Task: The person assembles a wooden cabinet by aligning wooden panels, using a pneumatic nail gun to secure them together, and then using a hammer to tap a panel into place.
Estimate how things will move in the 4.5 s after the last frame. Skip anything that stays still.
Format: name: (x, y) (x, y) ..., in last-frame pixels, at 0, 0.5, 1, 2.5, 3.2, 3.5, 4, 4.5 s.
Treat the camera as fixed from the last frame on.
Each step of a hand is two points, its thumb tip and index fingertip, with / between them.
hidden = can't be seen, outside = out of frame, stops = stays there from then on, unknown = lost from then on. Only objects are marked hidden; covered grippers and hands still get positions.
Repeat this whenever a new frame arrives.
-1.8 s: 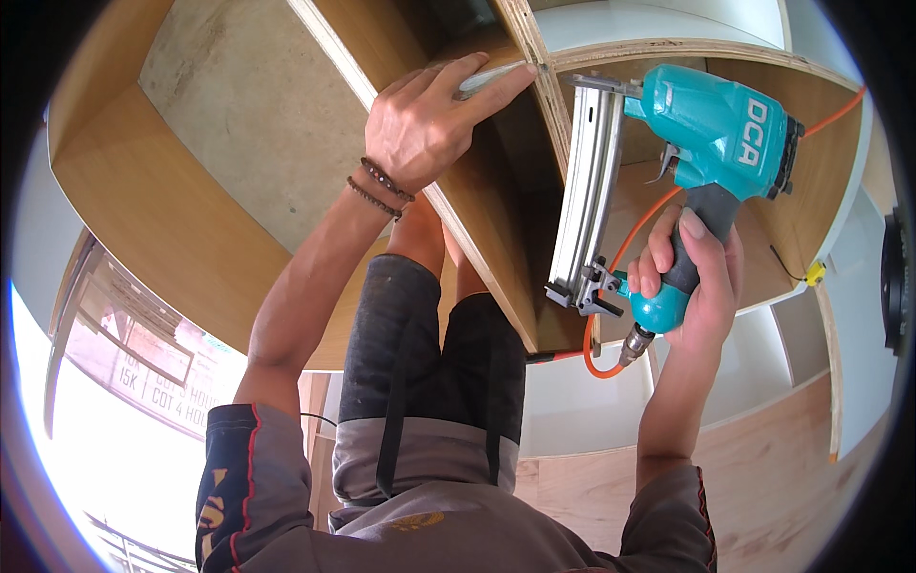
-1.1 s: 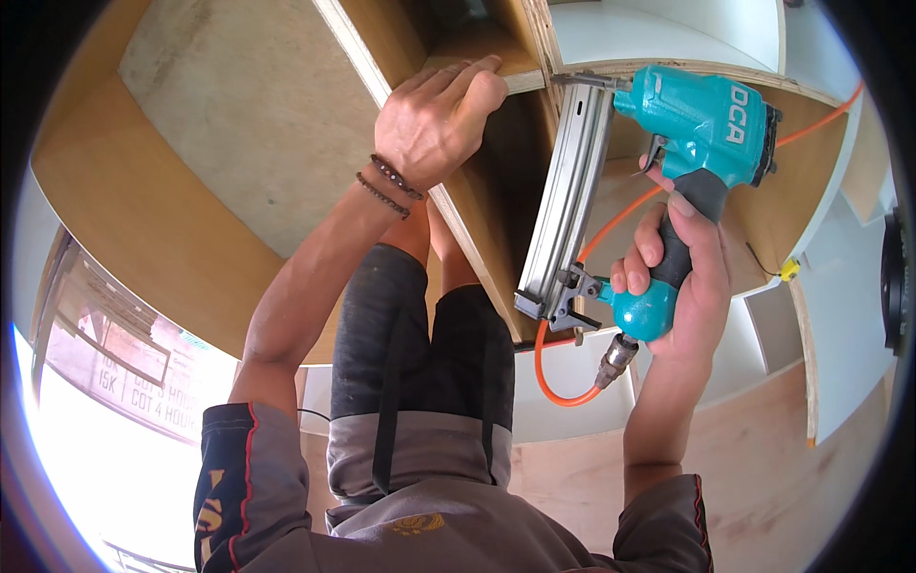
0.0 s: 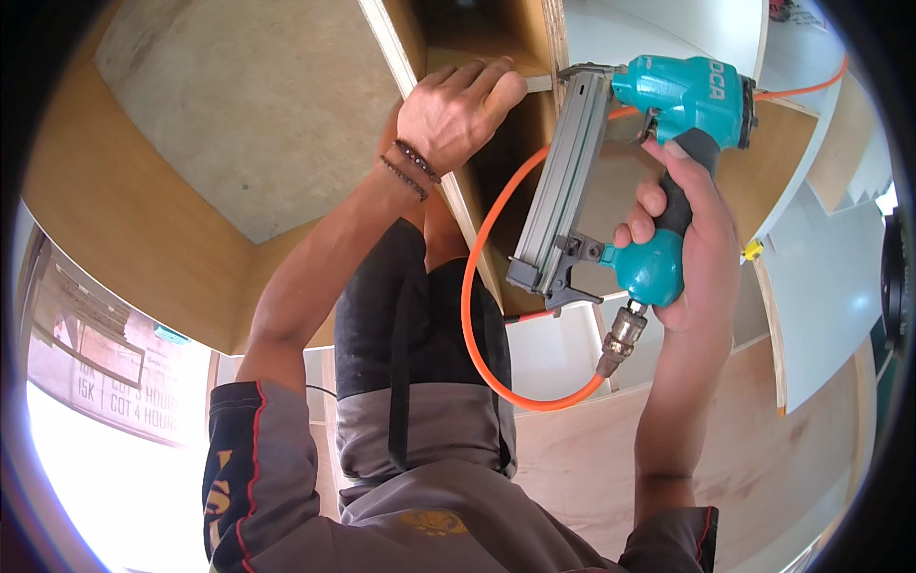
teal pneumatic nail gun: (644, 158) (645, 152) (645, 155) (639, 176) (647, 155) (646, 156) (648, 158) (642, 163)
orange air hose: (467, 308) (463, 299) (462, 293) (445, 289) (474, 281) (472, 286) (467, 281) (464, 272)
right hand: (675, 146)/(657, 160) (669, 135)/(659, 155) (667, 143)/(656, 157) (672, 165)/(644, 163) (680, 143)/(657, 150) (677, 139)/(658, 148) (677, 146)/(659, 152) (672, 154)/(654, 156)

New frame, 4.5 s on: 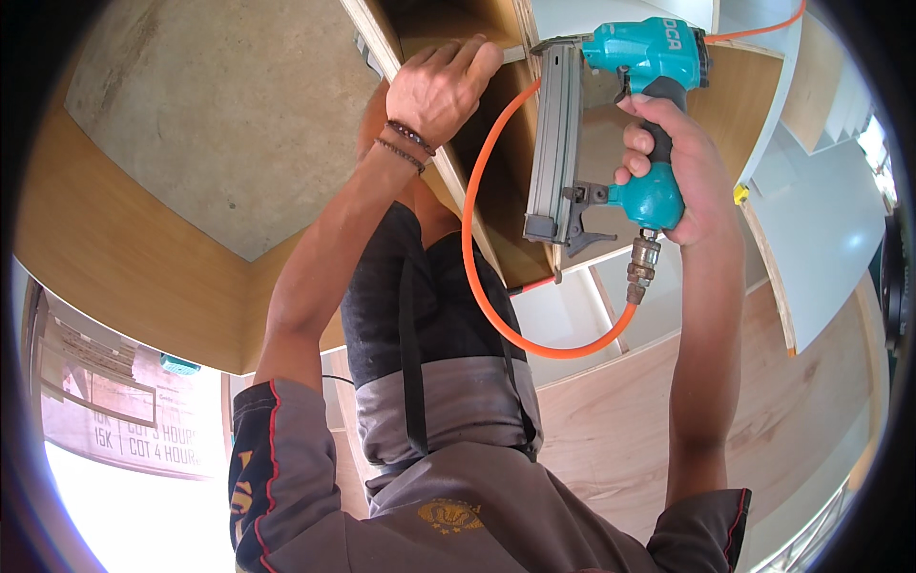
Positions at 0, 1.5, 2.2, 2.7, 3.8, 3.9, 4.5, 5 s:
teal pneumatic nail gun: (615, 115) (456, 303) (315, 289) (323, 292) (336, 296) (337, 297) (349, 299) (354, 287)
orange air hose: (467, 236) (513, 224) outside (569, 131) (546, 233) (551, 238) (542, 270) (543, 267)
small plywood divider panel: (504, 56) (507, 138) (507, 138) (507, 138) (417, 181) (419, 187) (417, 177) (417, 174)
left hand: (474, 56)/(478, 63) (593, 149)/(613, 152) (445, 134)/(544, 106) (412, 208)/(471, 207) (423, 219)/(422, 243) (424, 227)/(424, 249) (458, 249)/(456, 241) (460, 246)/(458, 240)
right hand: (640, 101)/(625, 108) (451, 314)/(445, 317) (306, 306)/(312, 284) (318, 305)/(328, 275) (328, 309)/(335, 280) (327, 310)/(334, 282) (339, 305)/(329, 308) (343, 293)/(335, 297)

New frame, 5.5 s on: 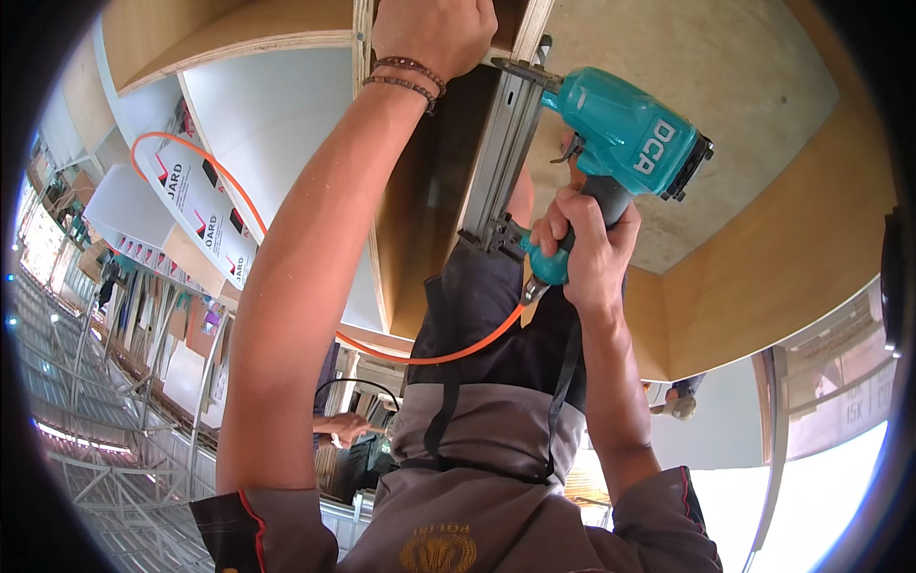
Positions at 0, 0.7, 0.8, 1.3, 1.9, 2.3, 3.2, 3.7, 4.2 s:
teal pneumatic nail gun: (590, 160) (595, 188) (590, 185) (589, 181) (584, 174) (582, 172) (568, 153) (580, 152) (577, 156)
orange air hose: (246, 198) (247, 199) (245, 199) (244, 196) (244, 198) (228, 212) (186, 256) stops
small plywood divider panel: (479, 52) (481, 52) (480, 53) (481, 58) (483, 61) (489, 64) (503, 65) stops
right hand: (568, 196)/(563, 216) (569, 221)/(557, 223) (564, 221)/(552, 232) (561, 219)/(549, 234) (567, 201)/(552, 177) (567, 193)/(555, 181) (579, 156)/(565, 158) stops

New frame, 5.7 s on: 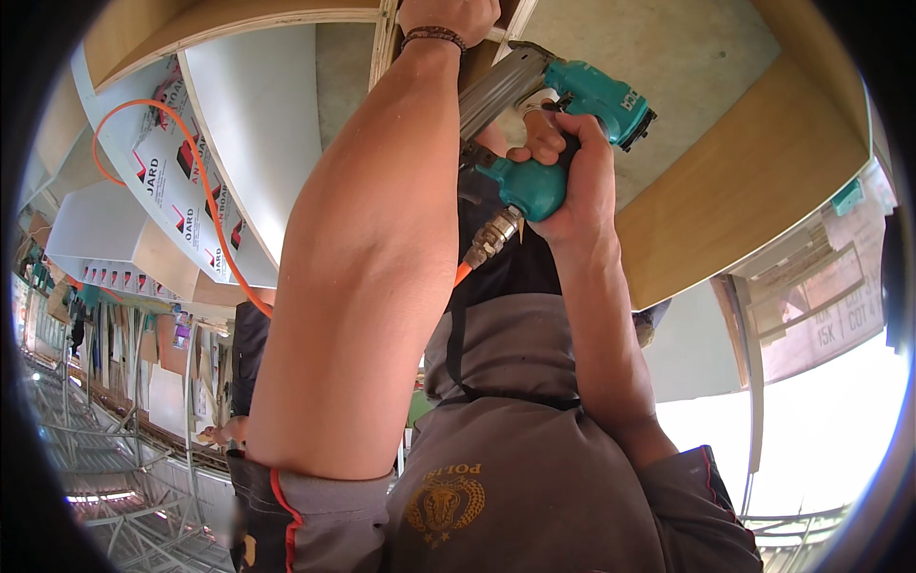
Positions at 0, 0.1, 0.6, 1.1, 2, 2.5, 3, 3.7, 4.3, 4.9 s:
teal pneumatic nail gun: (558, 115) (561, 114) (559, 118) (575, 175) (710, 308) (750, 261) (796, 55) (748, 77) (622, 208) (566, 137)
orange air hose: (218, 226) (221, 226) (217, 226) (233, 208) (390, 201) (406, 201) (503, 74) (530, 102) (455, 184) (431, 170)
small plywood divider panel: (490, 33) (490, 33) (491, 34) (483, 28) (416, 37) stops
left hand: outside outside outside outside (515, 60)/(478, 20) (511, 71)/(471, 40) (557, 102)/(545, 122) (726, 306)/(762, 282) (586, 196)/(592, 177) (552, 157)/(561, 145)
right hand: (557, 119)/(552, 116) (556, 120)/(549, 114) (554, 115)/(551, 114) (575, 136)/(575, 145) (717, 257)/(714, 255) (760, 222)/(755, 216) (813, 65)/(794, 48) (734, 70)/(716, 65) unknown

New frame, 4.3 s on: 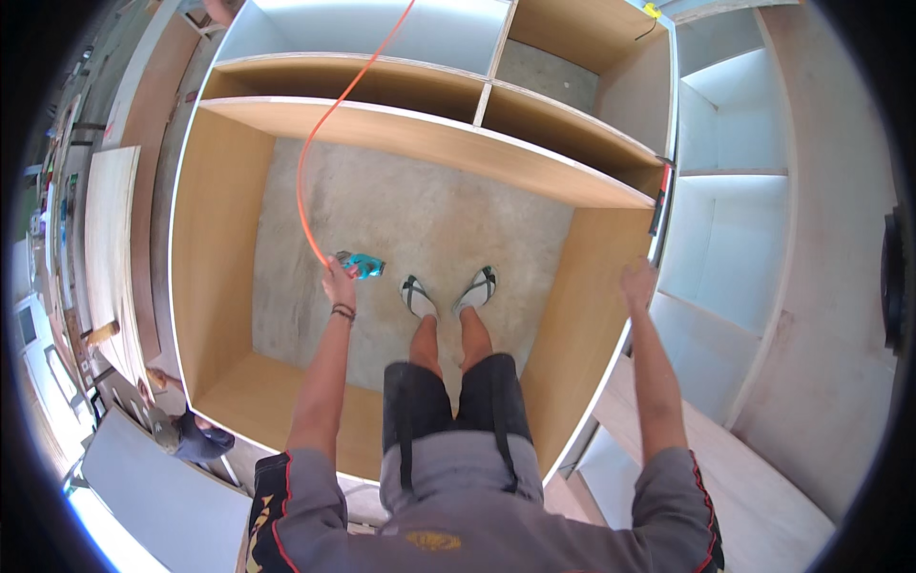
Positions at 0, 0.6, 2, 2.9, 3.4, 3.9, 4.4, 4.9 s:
teal pneumatic nail gun: (359, 266) (362, 241) (373, 237) stops
hammer with red and black handle: (661, 196) (661, 196) (576, 270) (590, 212) (519, 131) (500, 119) stops
orange air hose: (303, 155) (300, 145) (308, 79) stops
left hand: (333, 255)/(345, 261) (330, 242)/(339, 251) (490, 94)/(471, 95) (484, 96)/(470, 99) (480, 119)/(473, 103) stops
right hand: (630, 265)/(645, 255) (659, 224)/(673, 218) (558, 295)/(558, 302) (574, 228)/(568, 226) (517, 133)/(511, 128) (497, 122)/(493, 122) stops

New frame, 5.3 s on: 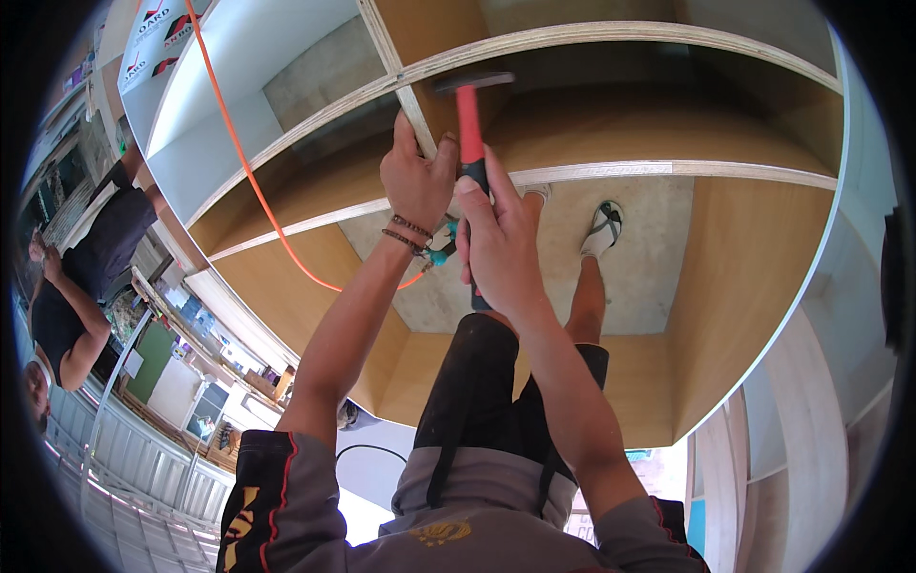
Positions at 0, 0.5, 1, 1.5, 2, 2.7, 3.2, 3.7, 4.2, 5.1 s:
hammer with red and black handle: (472, 159) (467, 159) (471, 156) (476, 158) (631, 329) (666, 355) (654, 228) (305, 139) (305, 154) (319, 151)
small plywood divider panel: (418, 125) (420, 125) (428, 121) (430, 118) (396, 89) (403, 90) (418, 103) (440, 91) stops
left hand: (452, 135)/(423, 102) (451, 134)/(424, 103) (455, 135)/(425, 103) (456, 131)/(424, 99) (411, 78)/(382, 90) (430, 99)/(398, 88) (445, 127)/(421, 121) (456, 129)/(445, 119) (455, 131)/(447, 120) (453, 132)/(437, 119)
right hand: (469, 179)/(482, 141) (464, 181)/(470, 147) (469, 178)/(482, 141) (478, 180)/(486, 151) (630, 349)/(644, 328) (656, 377)/(662, 367) (683, 310)/(687, 256) (287, 113)/(292, 97) (287, 129)/(292, 102) (311, 139)/(313, 93)

